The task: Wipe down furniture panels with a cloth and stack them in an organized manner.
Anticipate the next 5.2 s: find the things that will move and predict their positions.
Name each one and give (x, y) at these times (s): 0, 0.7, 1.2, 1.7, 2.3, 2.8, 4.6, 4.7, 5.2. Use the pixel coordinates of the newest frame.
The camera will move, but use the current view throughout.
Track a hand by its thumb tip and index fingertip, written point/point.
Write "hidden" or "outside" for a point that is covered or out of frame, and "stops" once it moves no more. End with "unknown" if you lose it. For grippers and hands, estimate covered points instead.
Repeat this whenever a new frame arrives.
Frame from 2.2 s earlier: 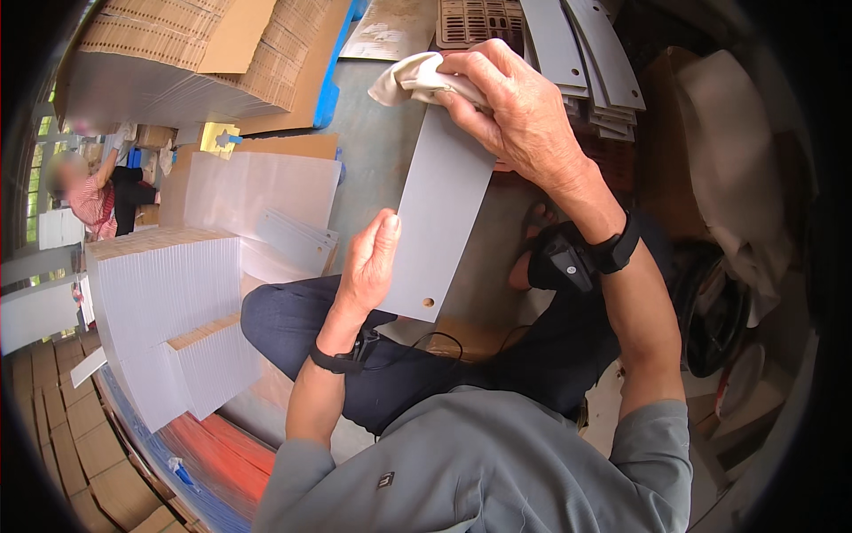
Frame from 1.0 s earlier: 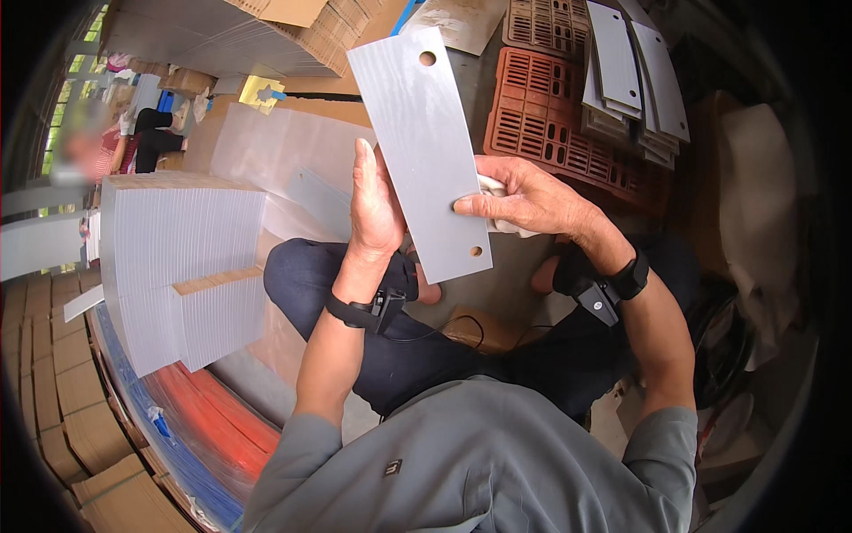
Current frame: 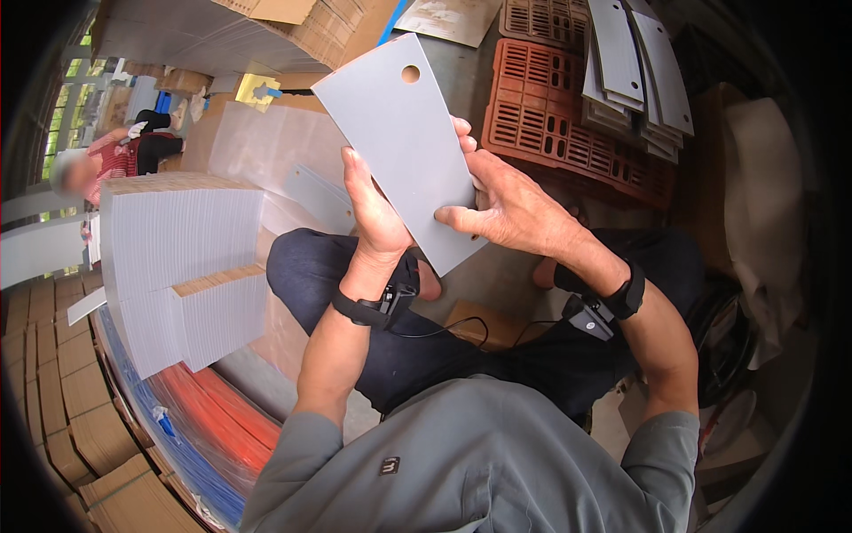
off-white wiping cloth: (478, 195) (471, 181) (466, 185) (487, 206) (409, 49) (528, 229) (488, 219) stops
gray panel with two holes: (403, 153) (410, 151) (406, 151) (386, 167) (433, 178) (381, 160) (379, 152) stops
left hand: (329, 147)/(436, 112) (343, 158)/(438, 110) (344, 154)/(430, 107) (305, 140)/(384, 93) (349, 121)/(423, 91) (305, 125)/(388, 88) unknown
right hand: (443, 217)/(457, 173) (429, 210)/(461, 147) (430, 218)/(455, 139) (481, 236)/(456, 192) (444, 100)/(430, 68) (554, 246)/(531, 241) (455, 224)/(450, 206) stops

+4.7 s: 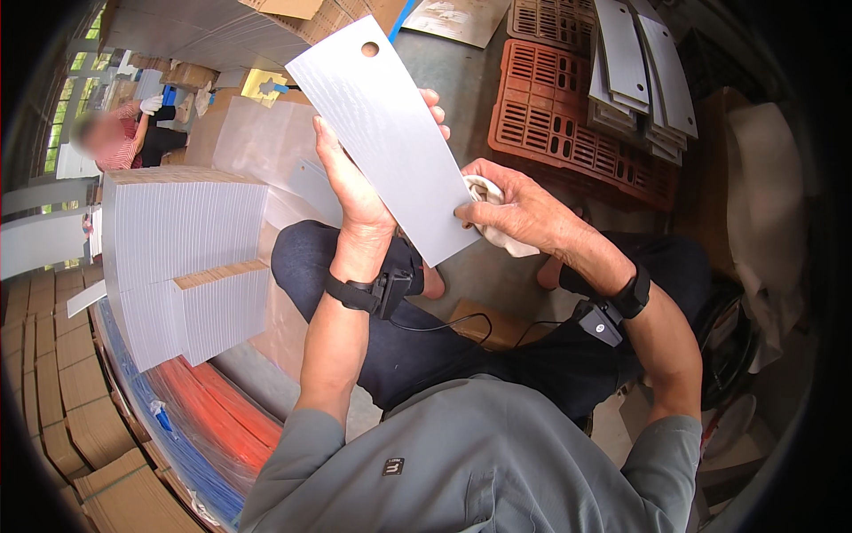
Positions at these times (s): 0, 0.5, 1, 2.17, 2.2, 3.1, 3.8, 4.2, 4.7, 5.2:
off-white wiping cloth: (495, 213) (494, 214) (495, 215) (508, 120) (507, 108) (483, 184) (494, 134) (483, 176) (524, 203) (561, 187)
gray panel with two holes: (389, 144) (389, 144) (390, 143) (404, 153) (408, 154) (372, 172) (341, 189) (332, 200) (325, 196) (325, 196)
right hand: (463, 217)/(458, 199) (463, 217)/(458, 198) (463, 218)/(457, 200) (499, 117)/(499, 109) (497, 110)/(496, 98) (496, 204)/(476, 186) (513, 148)/(508, 134) (512, 195)/(503, 185) (532, 214)/(533, 205) (569, 208)/(568, 191)

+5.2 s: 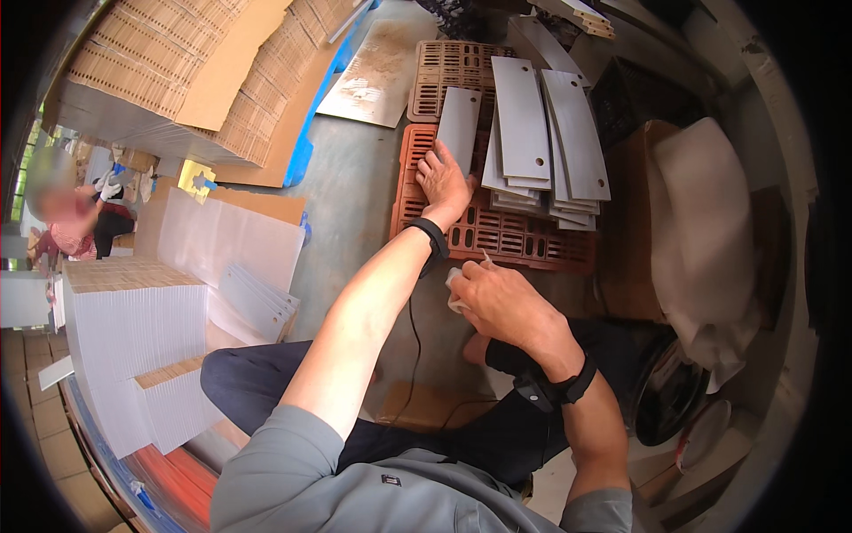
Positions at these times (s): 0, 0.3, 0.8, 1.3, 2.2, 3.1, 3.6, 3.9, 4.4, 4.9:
off-white wiping cloth: (458, 288) (474, 190) (483, 233) (426, 246) (333, 222) (394, 321) (395, 320) (400, 295) (388, 199) (384, 201)
gray panel with two holes: (457, 131) (455, 148) (417, 314) (340, 327) (333, 391) (287, 372) (291, 372) (297, 361) (309, 369) (310, 367)
left hand: (471, 180)/(433, 143) (446, 210)/(412, 161) (391, 354)/(359, 302) (363, 346)/(309, 307) (308, 310)/(386, 309) (268, 319)/(367, 307) (272, 323)/(370, 307) (275, 321)/(369, 305) (302, 309)/(383, 306) (305, 309)/(383, 306)
right hand: (468, 306)/(466, 291) (467, 240)/(470, 221) (501, 151)/(499, 153) (417, 174)/(414, 161) (345, 300)/(344, 283) (364, 293)/(355, 270) (362, 290)/(359, 275) (386, 265)/(378, 241) (337, 288)/(355, 214) (333, 284)/(355, 216)

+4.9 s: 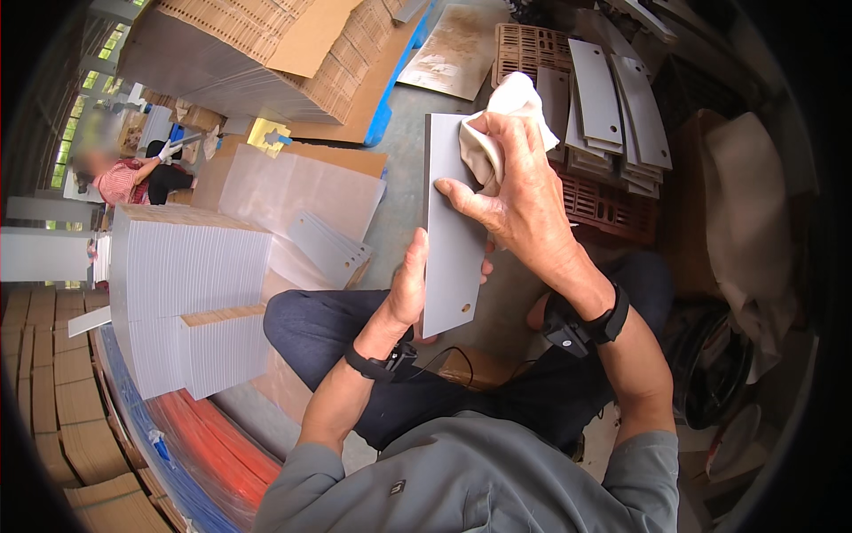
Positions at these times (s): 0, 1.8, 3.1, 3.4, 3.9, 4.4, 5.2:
off-white wiping cloth: (505, 120) (514, 207) (397, 236) (508, 234) (530, 174) (451, 189) (436, 250)
gray panel with two holes: (454, 227) (375, 199) (397, 209) (446, 270) (450, 263) (427, 248) (417, 237)
left hand: (407, 225)/(478, 236) (329, 194)/(396, 170) (418, 246)/(433, 216) (444, 268)/(476, 303) (412, 235)/(482, 245) (387, 215)/(444, 208) (381, 221)/(434, 213)
right hand: (448, 192)/(478, 130) (503, 213)/(505, 200) (412, 295)/(410, 274) (466, 115)/(475, 111) (540, 74)/(539, 67) (433, 234)/(419, 219) (423, 306)/(412, 294)

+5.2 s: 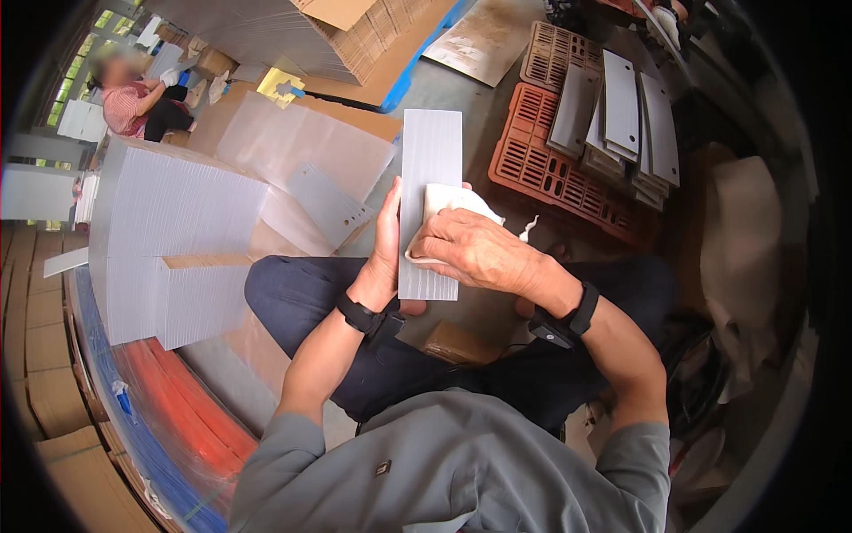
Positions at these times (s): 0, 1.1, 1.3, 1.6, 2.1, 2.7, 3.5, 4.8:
off-white wiping cloth: (453, 213) (510, 123) stops
gray panel with two holes: (430, 200) (335, 214) (330, 207) (343, 198) (332, 206) (327, 203) (335, 186) hidden
small stack of gray panels: (329, 207) (329, 207) (329, 207) (331, 200) (320, 205) (305, 209) (288, 178) (314, 189)
left hand: (396, 178)/(450, 179) (343, 195)/(309, 212) (331, 190)/(305, 215) (339, 183)/(319, 208) (334, 214)/(352, 229) (325, 211)/(340, 222) (321, 198)/(284, 180) (338, 222)/(346, 227)
right hand: (430, 269)/(422, 254) (453, 156)/(452, 136) (415, 199)/(417, 183) (386, 202)/(401, 190) (346, 221)/(374, 219) (335, 214)/(363, 209) (354, 212)/(330, 176) (350, 200)/(335, 164)

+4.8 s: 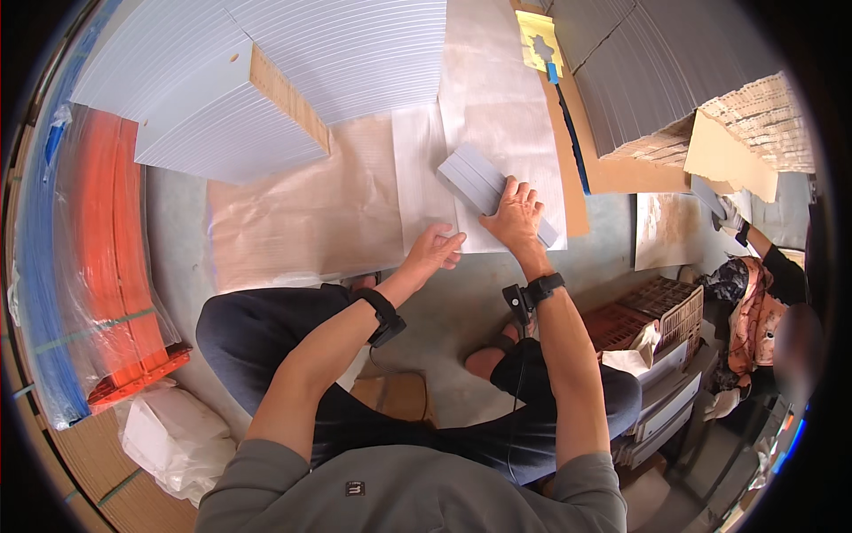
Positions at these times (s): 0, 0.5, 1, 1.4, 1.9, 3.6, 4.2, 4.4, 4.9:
small stack of gray panels: (493, 195) (485, 178) (454, 184) (422, 169) (432, 193) (154, 123) (160, 89) (166, 85) (163, 82)
left hand: (463, 235)/(452, 230) (458, 202)/(433, 165) (438, 226)/(433, 145) (423, 215)/(412, 152) (394, 313)/(388, 283) (137, 131)/(179, 138) (134, 100)/(157, 120) (136, 103)/(158, 120) (126, 104)/(154, 117)
right hand: (485, 220)/(513, 180) (481, 212)/(519, 164) (433, 227)/(456, 174) (422, 225)/(451, 167) (430, 223)/(452, 177) (452, 203)/(435, 185) (440, 223)/(423, 187) (438, 233)/(420, 191) (432, 258)/(419, 206)

